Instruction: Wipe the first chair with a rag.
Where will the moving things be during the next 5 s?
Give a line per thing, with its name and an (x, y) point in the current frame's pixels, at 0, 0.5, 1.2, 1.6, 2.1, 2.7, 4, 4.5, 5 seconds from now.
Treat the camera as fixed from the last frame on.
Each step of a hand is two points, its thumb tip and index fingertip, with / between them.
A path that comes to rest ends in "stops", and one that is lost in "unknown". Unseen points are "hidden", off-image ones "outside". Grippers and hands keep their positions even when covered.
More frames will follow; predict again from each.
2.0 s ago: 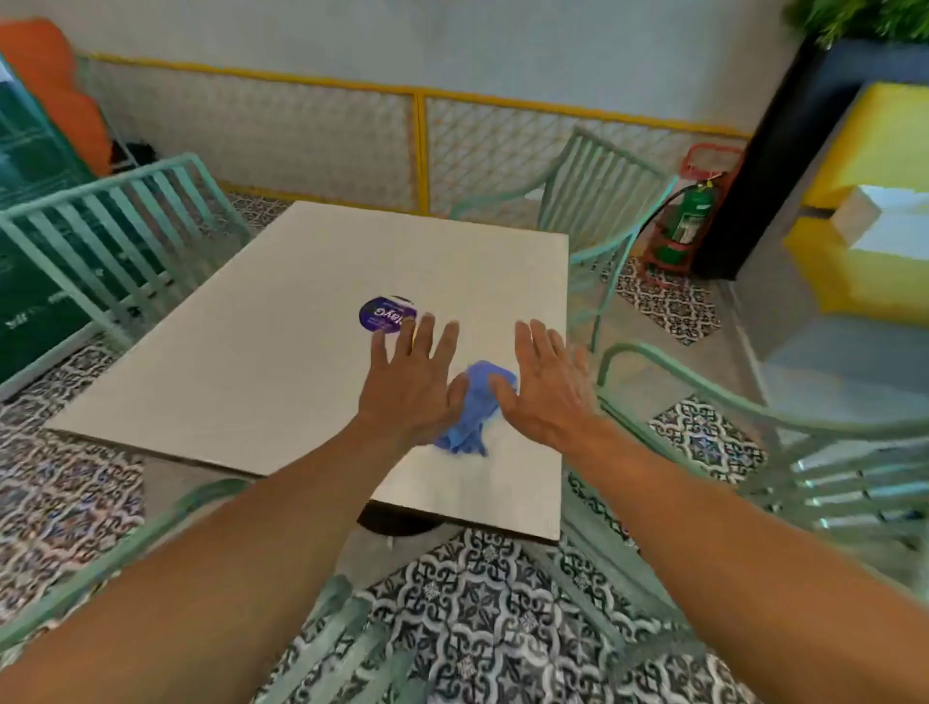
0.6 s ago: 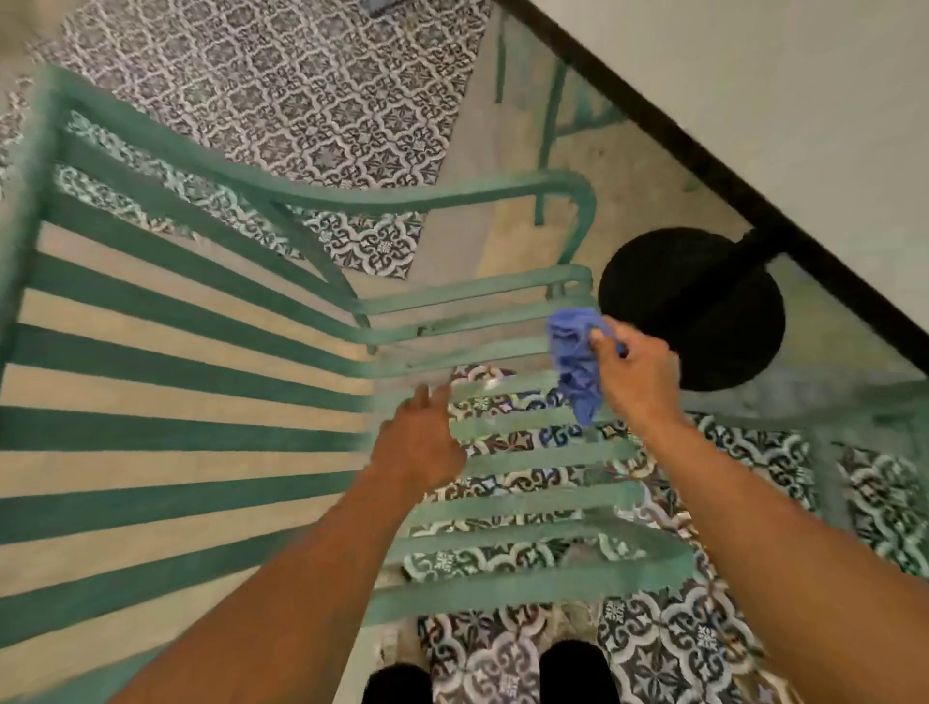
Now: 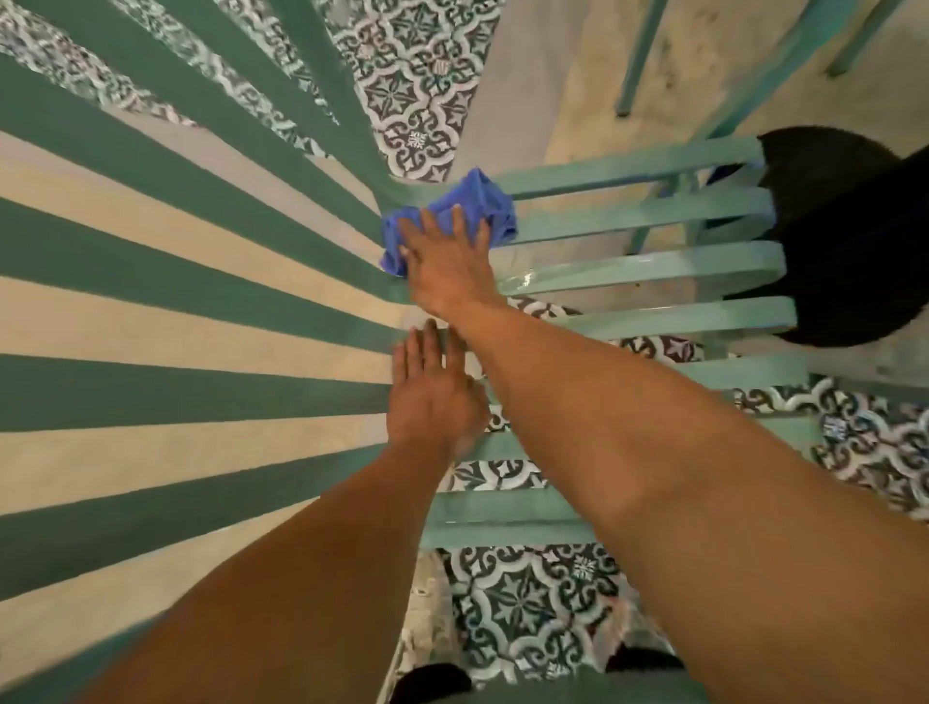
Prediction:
blue rag: (453, 215) (702, 199) (678, 313) (582, 332) (482, 373) (471, 395) (574, 301) (737, 241) (620, 231)
left hand: (469, 373)/(446, 319) (481, 361)/(447, 318) (470, 367)/(447, 319) (461, 389)/(445, 324) (475, 355)/(444, 326) (473, 350)/(448, 321) (488, 368)/(448, 320) (490, 367)/(449, 318) (497, 369)/(450, 316)
right hand: (416, 249)/(413, 217) (678, 221)/(677, 201) (674, 335)/(657, 306) (631, 354)/(591, 307) (466, 445)/(427, 435) (447, 443)/(434, 426) (562, 317)/(566, 302) (777, 236)/(795, 240) (577, 258)/(567, 219)

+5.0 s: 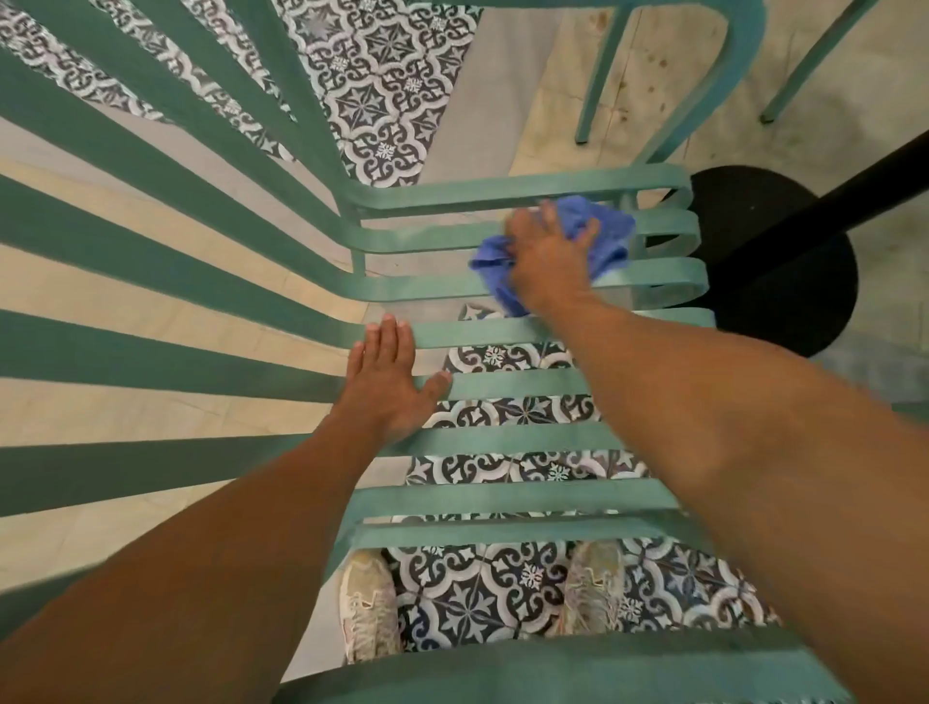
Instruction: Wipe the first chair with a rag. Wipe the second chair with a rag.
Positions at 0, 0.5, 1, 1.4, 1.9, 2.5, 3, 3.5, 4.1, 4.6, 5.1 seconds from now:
blue rag: (559, 244) (623, 432) hidden hidden hidden hidden hidden hidden hidden outside outside
left hand: (444, 370)/(400, 318) (668, 486)/(633, 345) unknown
right hand: (523, 268)/(515, 232) (647, 385)/(668, 366) unknown

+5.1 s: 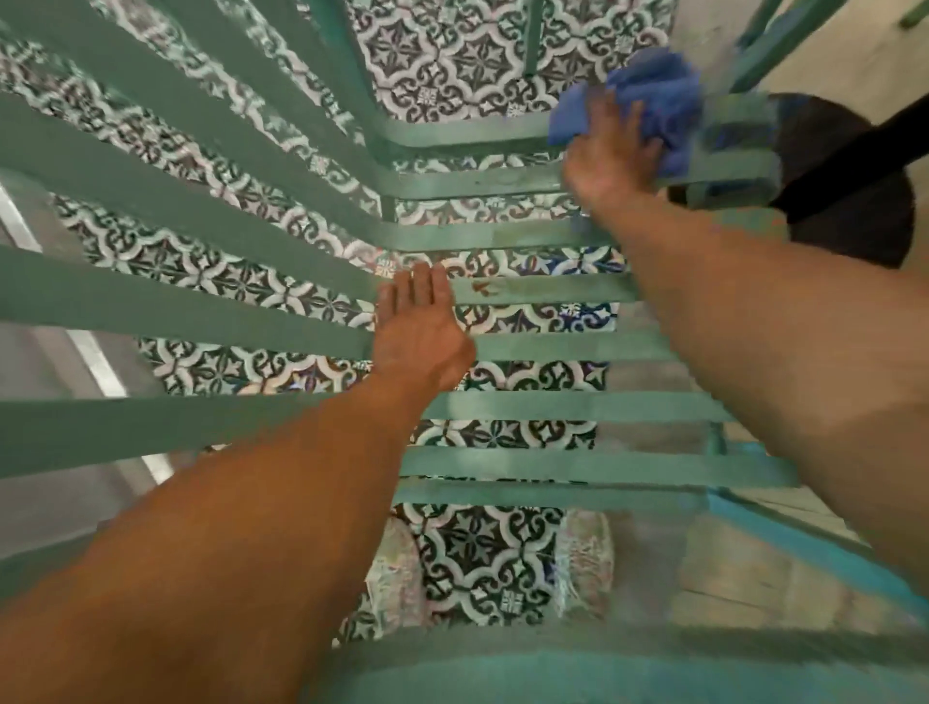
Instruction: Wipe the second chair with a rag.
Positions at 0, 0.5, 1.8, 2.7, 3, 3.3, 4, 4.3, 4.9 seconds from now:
blue rag: (639, 110) (745, 151) (740, 287) (576, 405) (480, 456) (730, 382) (686, 307) (465, 263) (623, 353)
left hand: (456, 326)/(432, 257) (453, 323)/(436, 254) (449, 330)/(459, 262) (474, 316)/(451, 262) (482, 322)/(455, 259) (481, 322)/(453, 260) (471, 320)/(449, 262) (481, 321)/(443, 259) (515, 366)/(510, 279)
right hand: (586, 148)/(595, 93) (713, 238)/(721, 176) (735, 385)/(722, 326) (603, 493)/(532, 440) (565, 513)/(498, 497) (751, 458)/(723, 399) (698, 331)/(704, 308) (476, 275)/(484, 256) (646, 378)/(642, 352)

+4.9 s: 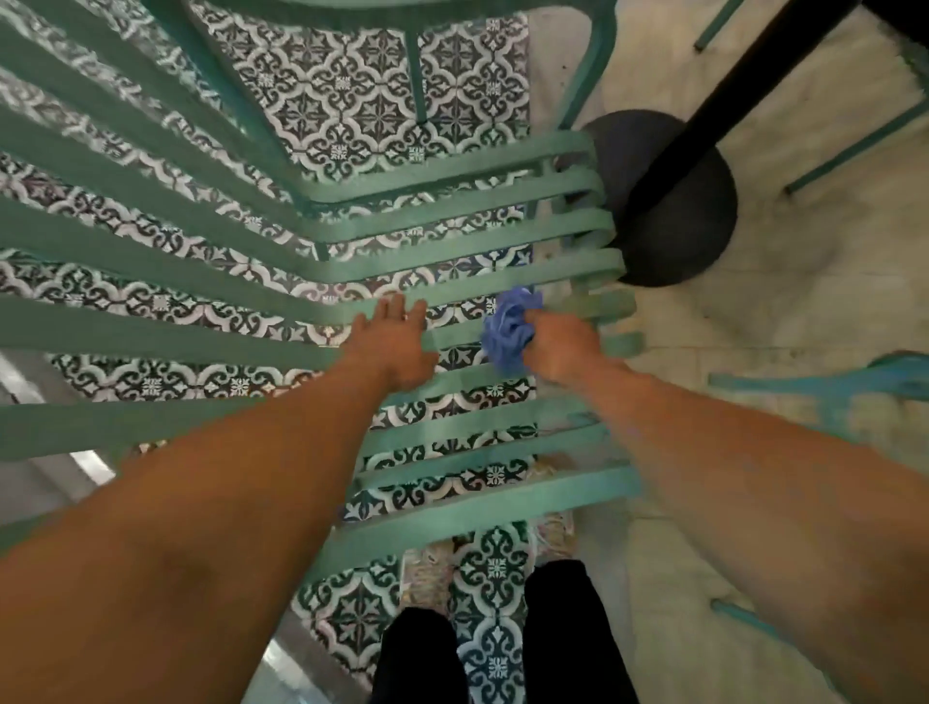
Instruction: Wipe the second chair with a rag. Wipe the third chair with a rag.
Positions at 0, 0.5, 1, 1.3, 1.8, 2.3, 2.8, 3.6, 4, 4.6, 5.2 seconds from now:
blue rag: (509, 328) (827, 462) outside outside outside outside outside outside outside outside outside
left hand: (436, 352)/(421, 293) (798, 464)/(784, 416) outside outside outside outside outside outside outside outside outside
right hand: (526, 341)/(523, 325) (902, 528)/(889, 400) outside outside unknown

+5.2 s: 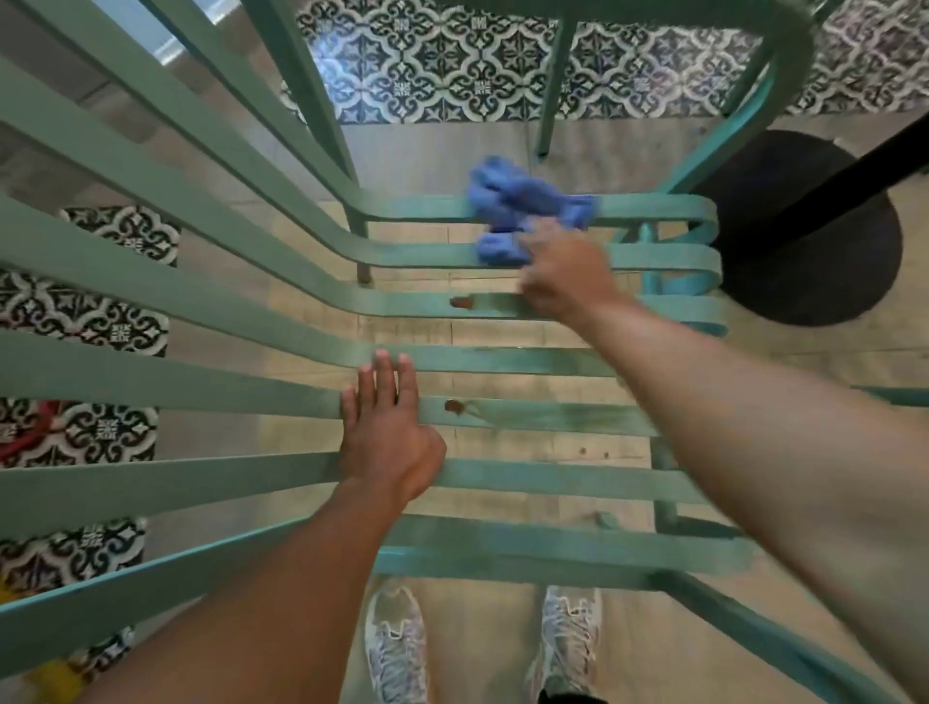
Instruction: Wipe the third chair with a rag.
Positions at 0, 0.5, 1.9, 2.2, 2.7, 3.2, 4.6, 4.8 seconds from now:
blue rag: (520, 209) (379, 253) (446, 383) (666, 393) (602, 478) (431, 493) (891, 665) hidden
left hand: (423, 415)/(397, 344) (432, 410)/(396, 361) (405, 413)/(394, 354) (409, 405)/(393, 353) (444, 415)/(393, 354) (416, 407)/(392, 356) (570, 467)/(578, 382) outside
right hand: (536, 268)/(521, 243) (359, 317)/(343, 273) (460, 444)/(427, 408) (659, 458)/(635, 406) (686, 531)/(623, 499) (474, 537)/(431, 520) outside unknown

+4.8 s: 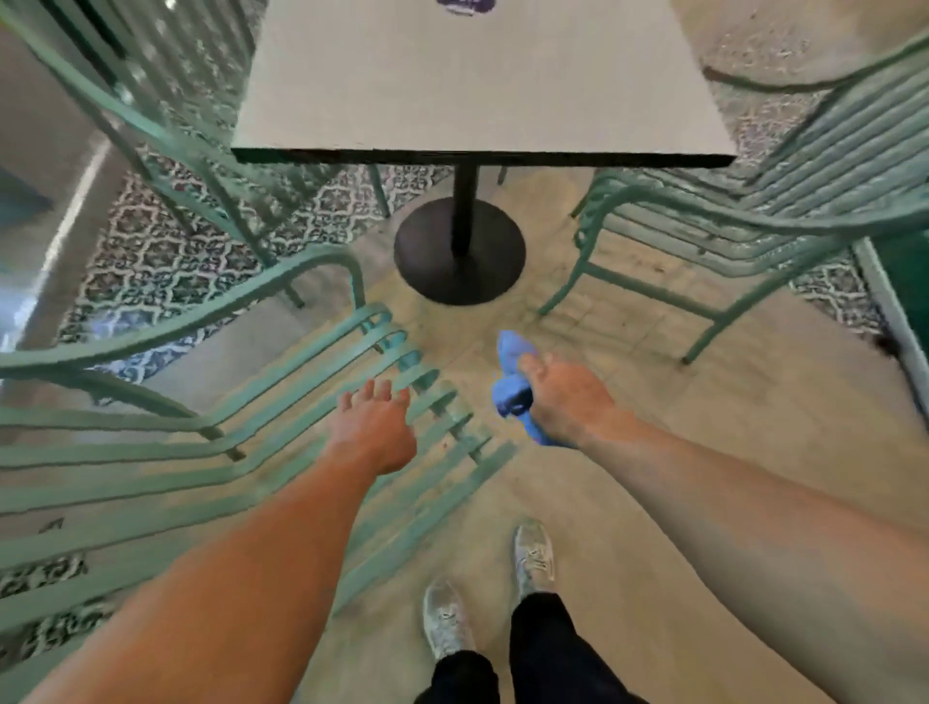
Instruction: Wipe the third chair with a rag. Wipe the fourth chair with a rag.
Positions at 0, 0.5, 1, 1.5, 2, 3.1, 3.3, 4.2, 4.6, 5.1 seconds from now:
blue rag: (517, 389) (822, 487) outside outside outside outside outside (780, 71) (697, 134) (699, 242)
left hand: (405, 421)/(403, 382) (791, 435)/(778, 392) outside outside outside outside outside (767, 89)/(770, 118) (752, 149)/(757, 175) (704, 202)/(711, 223)
right hand: (530, 392)/(523, 371) (856, 489)/(863, 433) outside outside outside outside outside (779, 60)/(782, 78) (699, 128)/(690, 137) (720, 238)/(710, 252)

